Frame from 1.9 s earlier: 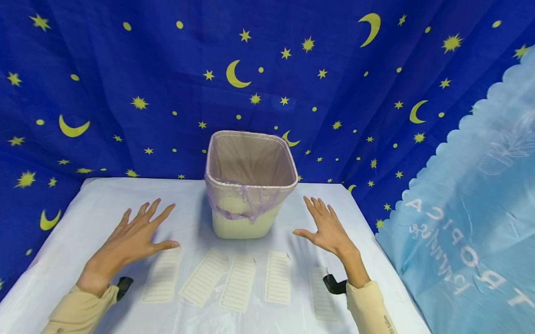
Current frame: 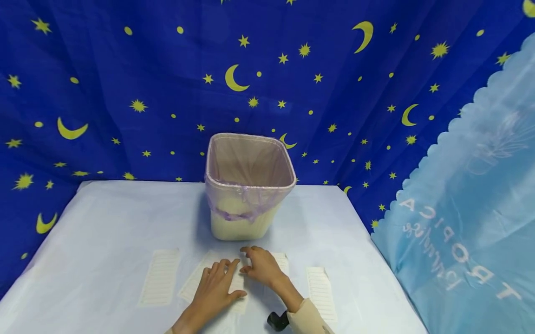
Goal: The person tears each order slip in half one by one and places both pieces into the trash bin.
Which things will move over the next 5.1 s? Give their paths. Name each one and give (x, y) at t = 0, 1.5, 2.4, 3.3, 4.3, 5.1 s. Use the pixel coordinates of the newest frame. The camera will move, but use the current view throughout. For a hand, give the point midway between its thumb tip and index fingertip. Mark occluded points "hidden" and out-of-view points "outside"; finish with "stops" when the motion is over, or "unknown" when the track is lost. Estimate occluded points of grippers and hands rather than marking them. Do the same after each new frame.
white paper order slip: (239, 283) (237, 277) (232, 277) (231, 253) (238, 248) (236, 252)
left hand: (239, 279) (230, 281) (225, 270) (227, 248) (229, 239) (232, 249)
right hand: (239, 261) (242, 263) (234, 266) (238, 244) (240, 235) (235, 249)

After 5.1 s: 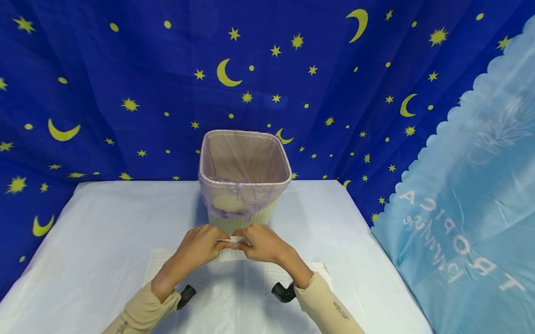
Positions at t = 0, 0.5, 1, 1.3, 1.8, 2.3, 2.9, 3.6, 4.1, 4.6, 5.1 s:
right hand: (231, 248) (236, 240) (236, 242) (229, 248) (233, 247) (238, 244) (235, 242) (235, 243) (239, 242) (236, 245) (243, 247)

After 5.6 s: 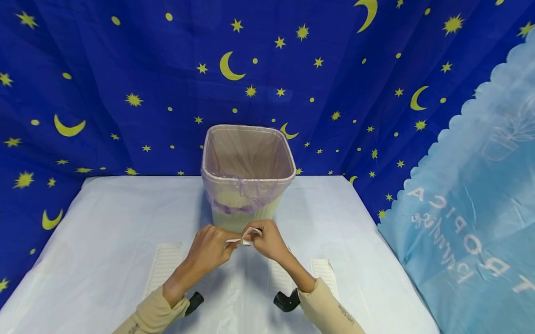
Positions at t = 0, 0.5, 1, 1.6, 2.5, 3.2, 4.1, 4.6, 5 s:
white paper order slip: (243, 239) (245, 238) (246, 234) (251, 215) (249, 146) (249, 157) hidden hidden hidden
left hand: (239, 242) (241, 239) (242, 234) (241, 208) (234, 139) (234, 147) (232, 151) (232, 152) (220, 153)
right hand: (243, 238) (245, 236) (246, 230) (252, 208) (259, 141) (262, 148) (257, 155) (244, 156) (232, 160)

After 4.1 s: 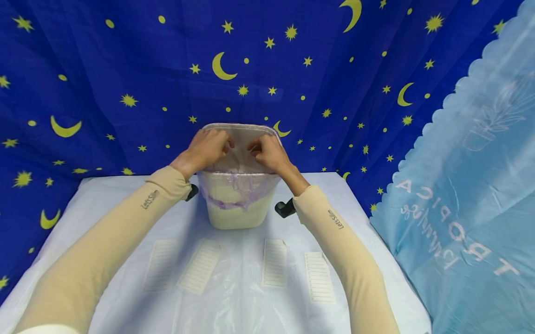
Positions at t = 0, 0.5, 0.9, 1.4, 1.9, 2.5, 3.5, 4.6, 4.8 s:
left hand: (226, 148) (225, 148) (214, 150) (195, 163) (181, 199) (189, 238) (195, 262) (192, 269) (192, 269)
right hand: (250, 152) (237, 152) (226, 157) (201, 172) (188, 205) (191, 237) (193, 251) (194, 257) (194, 258)

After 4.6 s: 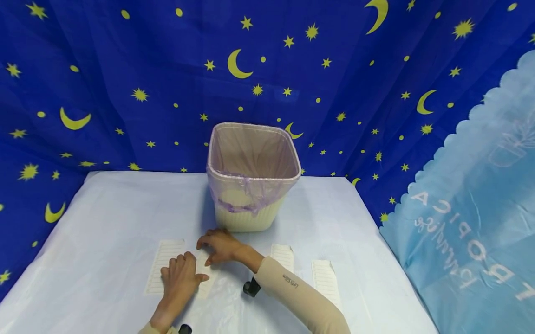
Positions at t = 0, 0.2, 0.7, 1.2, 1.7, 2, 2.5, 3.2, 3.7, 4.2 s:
white paper order slip: (204, 271) (204, 271) (204, 270) (206, 270) (220, 269) (227, 265) (236, 261) (240, 256) (241, 254) (243, 252)
left hand: (198, 272) (198, 272) (200, 276) (202, 269) (214, 261) (223, 256) (231, 252) (238, 247) (235, 243) (236, 240)
right hand: (200, 259) (200, 260) (204, 262) (207, 262) (219, 255) (230, 250) (240, 244) (243, 240) (246, 238) (247, 236)

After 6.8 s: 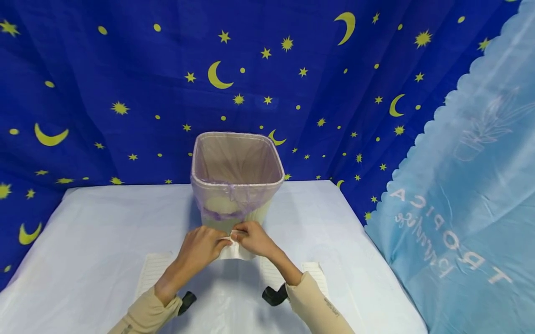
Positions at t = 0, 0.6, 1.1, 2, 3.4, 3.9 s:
right hand: (230, 239) (231, 245) (230, 244) (231, 245) (228, 253) (234, 251)

